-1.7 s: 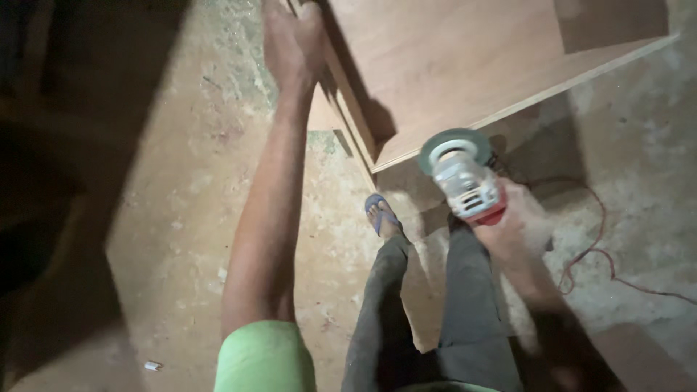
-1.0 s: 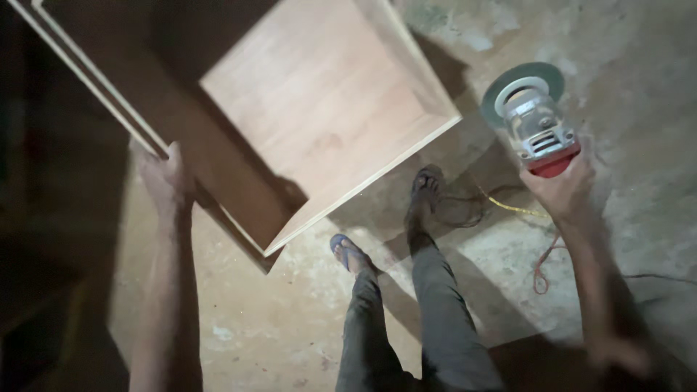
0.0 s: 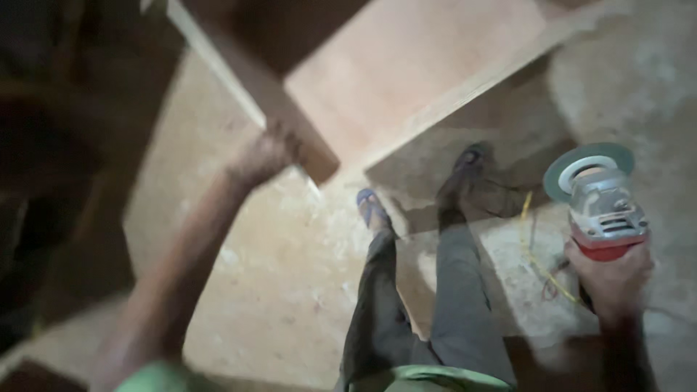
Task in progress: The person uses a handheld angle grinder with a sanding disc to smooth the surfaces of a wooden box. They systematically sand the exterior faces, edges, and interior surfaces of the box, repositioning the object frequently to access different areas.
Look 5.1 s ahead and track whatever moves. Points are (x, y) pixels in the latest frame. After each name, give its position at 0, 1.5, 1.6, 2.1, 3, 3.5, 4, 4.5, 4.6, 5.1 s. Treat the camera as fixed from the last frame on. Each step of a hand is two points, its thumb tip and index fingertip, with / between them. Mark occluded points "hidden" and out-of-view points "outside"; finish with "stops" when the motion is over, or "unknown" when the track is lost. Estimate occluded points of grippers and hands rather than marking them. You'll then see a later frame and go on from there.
open plywood box: (376, 54) (381, 44) (390, 39) (367, 52) (325, 41) (384, 81) (373, 106) (377, 89) (377, 86) (383, 83)
red and silver angle grinder: (604, 216) (395, 172) (410, 167) (487, 148) (616, 114) (608, 187) (590, 158) (549, 193) (521, 209) (463, 261)
left hand: (299, 163)/(308, 157) (278, 77)/(243, 46) (273, 78)/(237, 47) (254, 100)/(235, 83) (241, 116)/(211, 95) (323, 196)/(304, 189) (318, 226)/(300, 216) (317, 222)/(308, 220) (318, 217)/(303, 216) (349, 167)/(353, 165)
right hand: (566, 242)/(618, 224) (395, 204)/(419, 171) (409, 203)/(432, 167) (490, 182)/(517, 155) (598, 152)/(645, 126) (576, 191)/(598, 168) (564, 165)/(576, 150) (525, 200)/(541, 178) (499, 218)/(513, 197) (441, 272)/(455, 251)

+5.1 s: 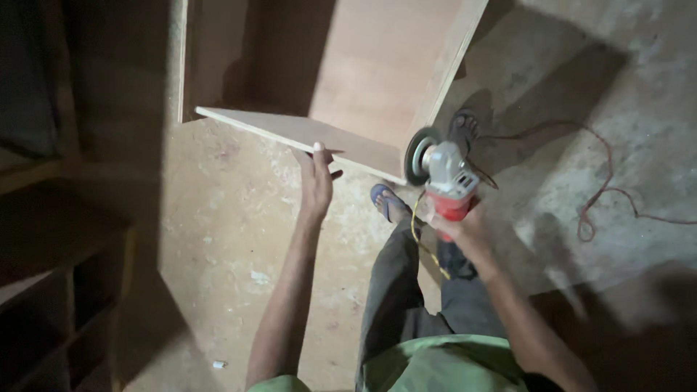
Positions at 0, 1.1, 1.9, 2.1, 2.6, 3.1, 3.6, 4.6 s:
open plywood box: (321, 54) (326, 37) (312, 83) (311, 82) (319, 78) (311, 77) (270, 84) (232, 78)
red and silver angle grinder: (450, 198) (585, 222) (441, 177) (376, 188) (338, 198) (361, 168) (392, 123) (401, 79)
left hand: (316, 146)/(323, 143) (467, 21)/(458, 2) (243, 141)/(245, 134) (245, 129)/(244, 128) (259, 124)/(258, 126) (252, 141)/(249, 136) (247, 168)/(241, 151) (238, 175)/(239, 164)
right hand: (431, 215)/(440, 191) (549, 231)/(567, 211) (444, 209)/(457, 167) (392, 212)/(394, 172) (357, 217)/(351, 185) (372, 192)/(378, 157) (404, 152)/(417, 115) (410, 112)/(426, 75)

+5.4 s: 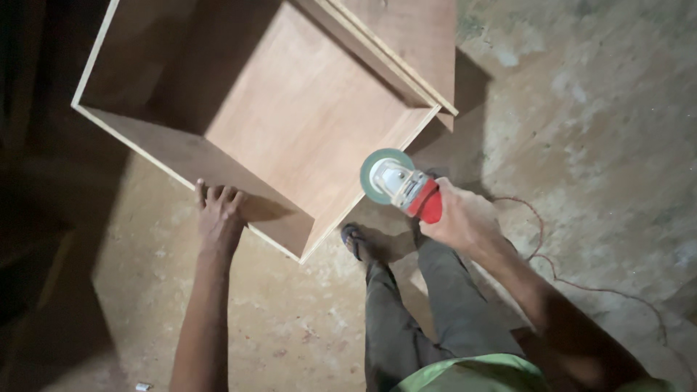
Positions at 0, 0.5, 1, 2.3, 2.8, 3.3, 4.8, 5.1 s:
open plywood box: (256, 109) (285, 111) (372, 69) (355, 48) (403, 99) (391, 121) (408, 145) (408, 145)
red and silver angle grinder: (412, 192) (449, 203) (502, 121) (455, 164) (442, 242) (457, 280) (417, 285) (429, 300)
left hand: (242, 212)/(244, 197) (279, 209)/(289, 203) (340, 196)/(337, 195) (322, 195)/(331, 189) (351, 166)/(334, 162) (343, 171)/(332, 162) (366, 355)/(397, 334) outside/(422, 351)
right hand: (423, 219)/(437, 191) (442, 237)/(457, 202) (503, 138)/(507, 120) (457, 182)/(458, 162) (436, 262)/(442, 241) (450, 299)/(456, 286) (473, 386)/(484, 361) (483, 390)/(491, 360)

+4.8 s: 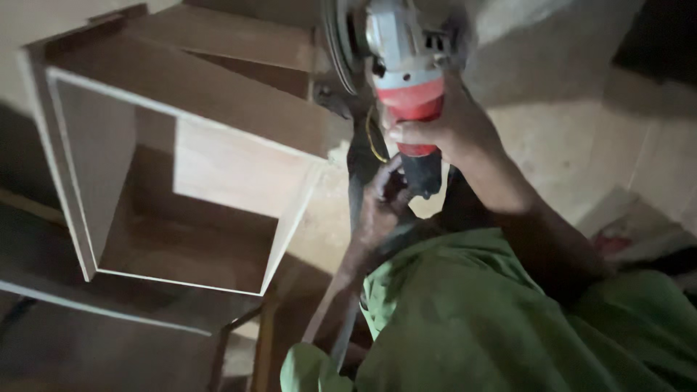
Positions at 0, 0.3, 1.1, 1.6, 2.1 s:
red and silver angle grinder: (408, 93) (422, 86) (362, 37) (326, 7) (326, 7)
left hand: (416, 190)/(407, 153) (443, 188)/(427, 136) outside outside outside
right hand: (395, 134)/(390, 102) (425, 113)/(416, 80) (444, 128)/(452, 107) (384, 131)/(395, 117) (405, 143)/(414, 125)

